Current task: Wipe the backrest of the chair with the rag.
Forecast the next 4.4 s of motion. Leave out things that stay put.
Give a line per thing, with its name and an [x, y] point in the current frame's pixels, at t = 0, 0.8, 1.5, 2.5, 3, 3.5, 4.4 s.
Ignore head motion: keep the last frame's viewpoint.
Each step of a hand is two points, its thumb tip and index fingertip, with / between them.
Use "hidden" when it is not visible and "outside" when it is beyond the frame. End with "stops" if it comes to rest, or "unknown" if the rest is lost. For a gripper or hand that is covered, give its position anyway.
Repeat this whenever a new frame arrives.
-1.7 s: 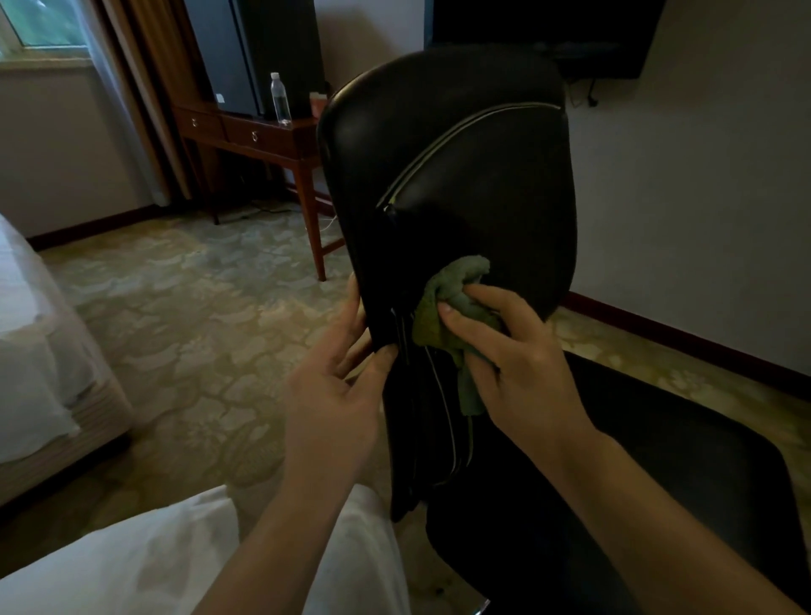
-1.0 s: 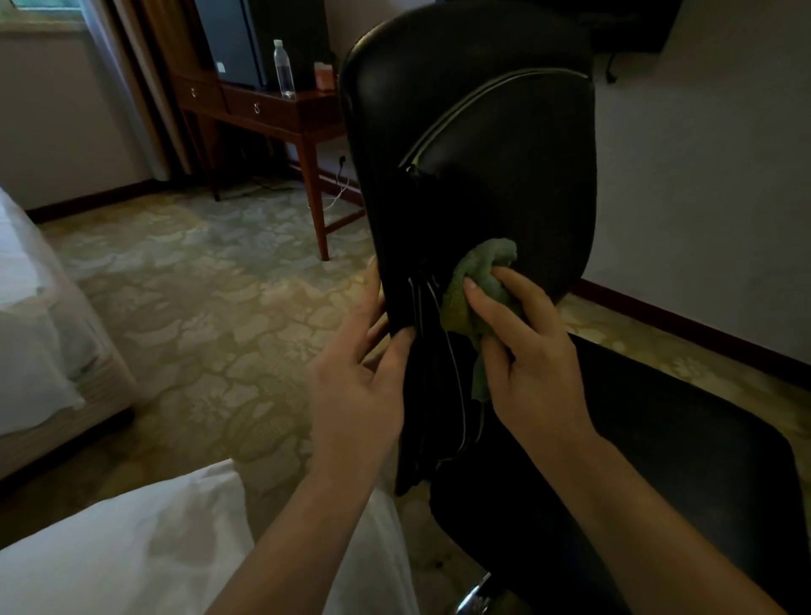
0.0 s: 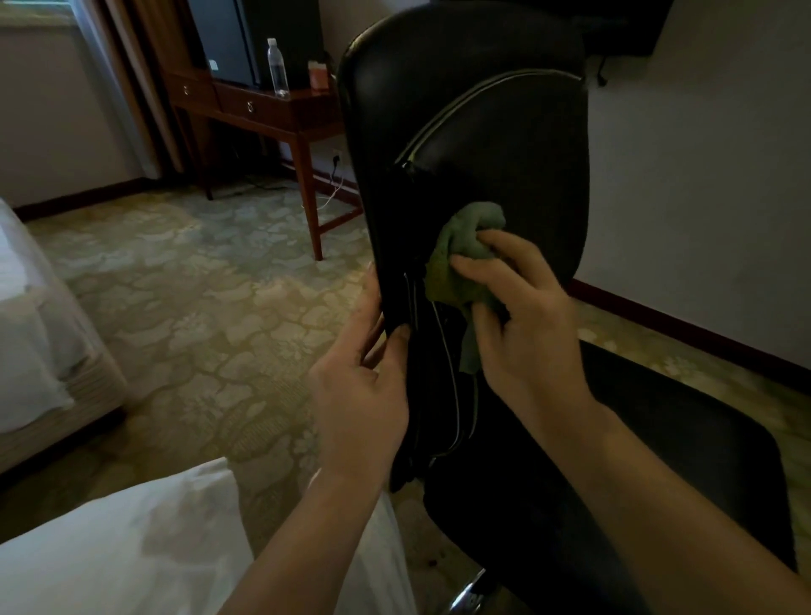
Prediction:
green rag: [463, 262] [478, 308] [482, 316] [494, 277] [483, 315] [479, 324] [505, 350]
left hand: [400, 327]/[373, 263] [402, 331]/[376, 265] [403, 335]/[374, 262] [400, 336]/[375, 268] [401, 340]/[371, 270] [399, 357]/[375, 286] [401, 359]/[377, 296]
right hand: [476, 296]/[456, 258] [484, 340]/[468, 303] [489, 343]/[470, 312] [508, 303]/[491, 255] [497, 339]/[475, 302] [486, 349]/[473, 309] [512, 373]/[494, 344]

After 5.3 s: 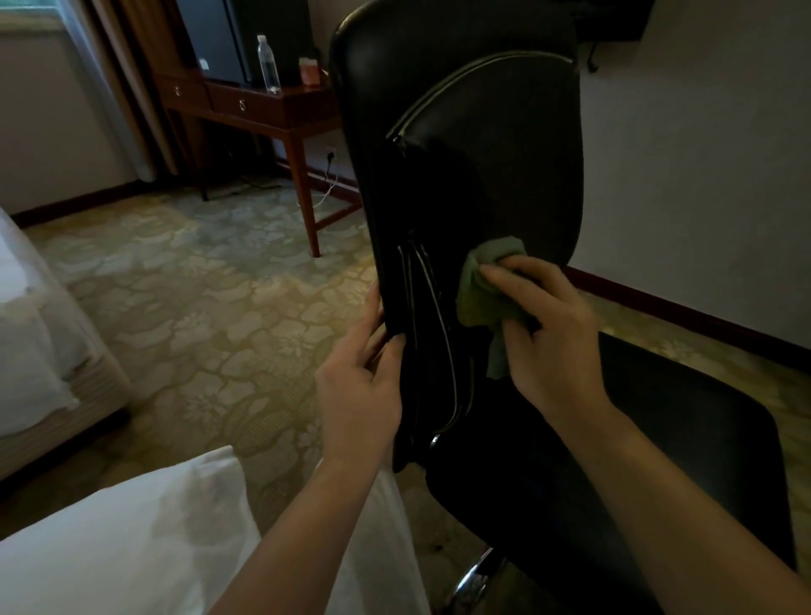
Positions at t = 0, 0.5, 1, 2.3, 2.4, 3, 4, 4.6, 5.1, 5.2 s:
green rag: [489, 288] [514, 323] [486, 336] [482, 345] [490, 355] [483, 369] [484, 300] [484, 316] [477, 311] [480, 322]
right hand: [503, 311]/[487, 266] [528, 340]/[505, 302] [505, 350]/[471, 322] [492, 364]/[472, 333] [501, 368]/[479, 340] [491, 384]/[475, 347] [483, 319]/[474, 285] [478, 336]/[473, 297] [474, 335]/[471, 295] [475, 341]/[469, 307]

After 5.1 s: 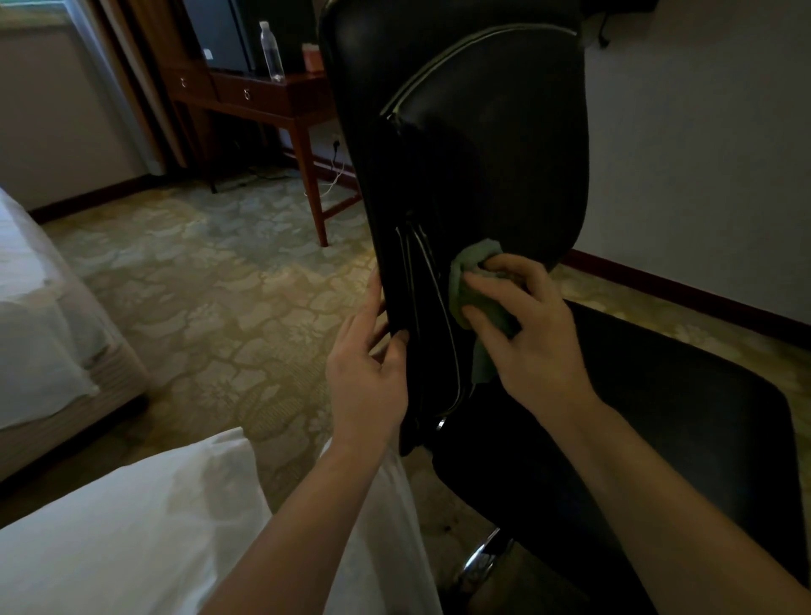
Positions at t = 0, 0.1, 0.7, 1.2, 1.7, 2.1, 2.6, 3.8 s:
green rag: [476, 290] [480, 301] [484, 298] [494, 304] [499, 347] [485, 310] [504, 313] [507, 364]
left hand: [397, 333]/[372, 269] [396, 331]/[372, 269] [397, 330]/[371, 269] [399, 331]/[373, 271] [400, 334]/[374, 268] [402, 343]/[374, 282] [405, 350]/[379, 291] [402, 361]/[384, 308]
right hand: [474, 314]/[470, 275] [476, 320]/[469, 287] [484, 321]/[476, 287] [496, 326]/[489, 287] [498, 365]/[483, 340] [482, 329]/[471, 298] [506, 333]/[495, 300] [505, 379]/[496, 350]

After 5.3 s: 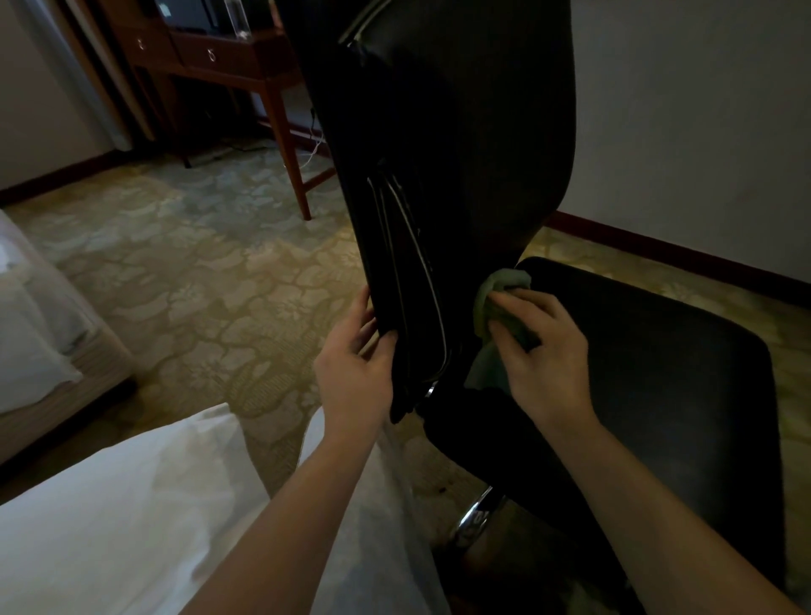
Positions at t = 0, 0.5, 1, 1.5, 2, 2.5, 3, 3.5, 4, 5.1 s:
green rag: [499, 314] [492, 356] [473, 318] [498, 328] [490, 348] [473, 341] [470, 328] [503, 330] [497, 374] [468, 332]
right hand: [494, 326]/[494, 292] [486, 368]/[483, 341] [466, 336]/[462, 309] [490, 342]/[495, 311] [483, 359]/[480, 331] [470, 353]/[466, 326] [466, 342]/[464, 313] [495, 338]/[499, 308] [491, 384]/[488, 360] [461, 342]/[464, 319]

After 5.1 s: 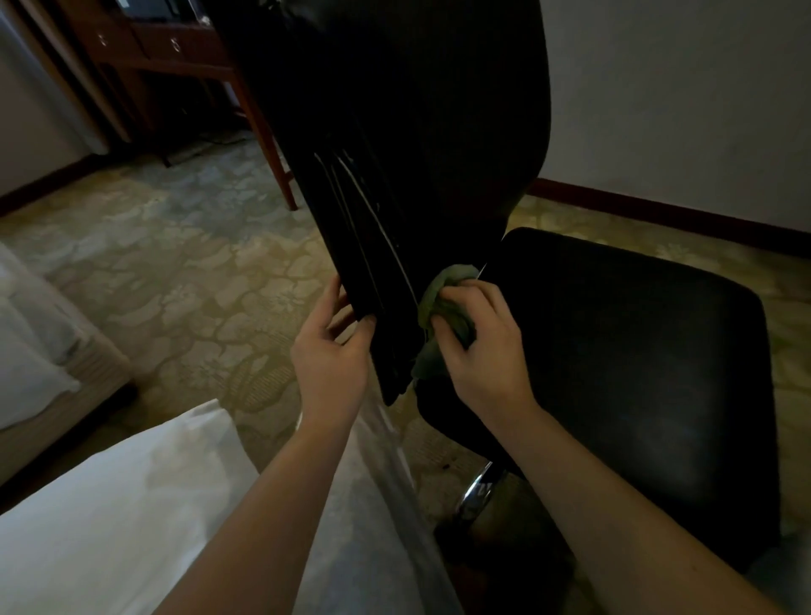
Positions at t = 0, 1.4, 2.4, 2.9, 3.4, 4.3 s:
green rag: [445, 308] [445, 363] [461, 362] [435, 248] [365, 166] [372, 177]
left hand: [370, 313]/[337, 265] [370, 324]/[340, 278] [370, 321]/[336, 276] [344, 275]/[327, 234] [313, 202]/[279, 137] [332, 246]/[291, 172]
right hand: [438, 318]/[440, 295] [444, 362]/[446, 354] [454, 374]/[456, 346] [436, 280]/[425, 223] [373, 199]/[355, 146] [377, 215]/[360, 160]

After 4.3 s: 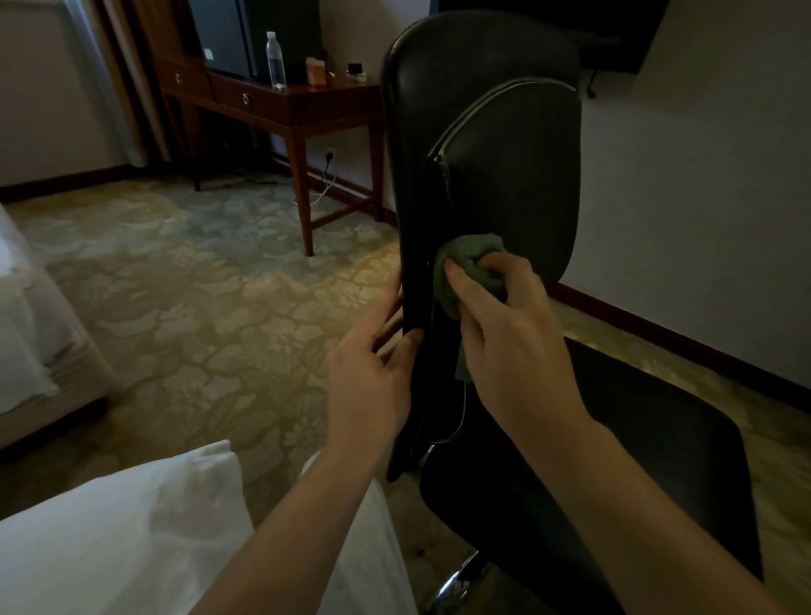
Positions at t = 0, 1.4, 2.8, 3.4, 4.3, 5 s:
green rag: [466, 281] [471, 305] [476, 322] [487, 350] [474, 340] [479, 351]
left hand: [416, 329]/[401, 264] [417, 337]/[401, 279] [415, 340]/[401, 281] [417, 346]/[397, 283] [409, 373]/[397, 310] [409, 374]/[399, 317]
right hand: [463, 312]/[459, 266] [474, 332]/[464, 291] [482, 346]/[465, 309] [492, 370]/[474, 336] [478, 358]/[461, 328] [482, 372]/[467, 339]

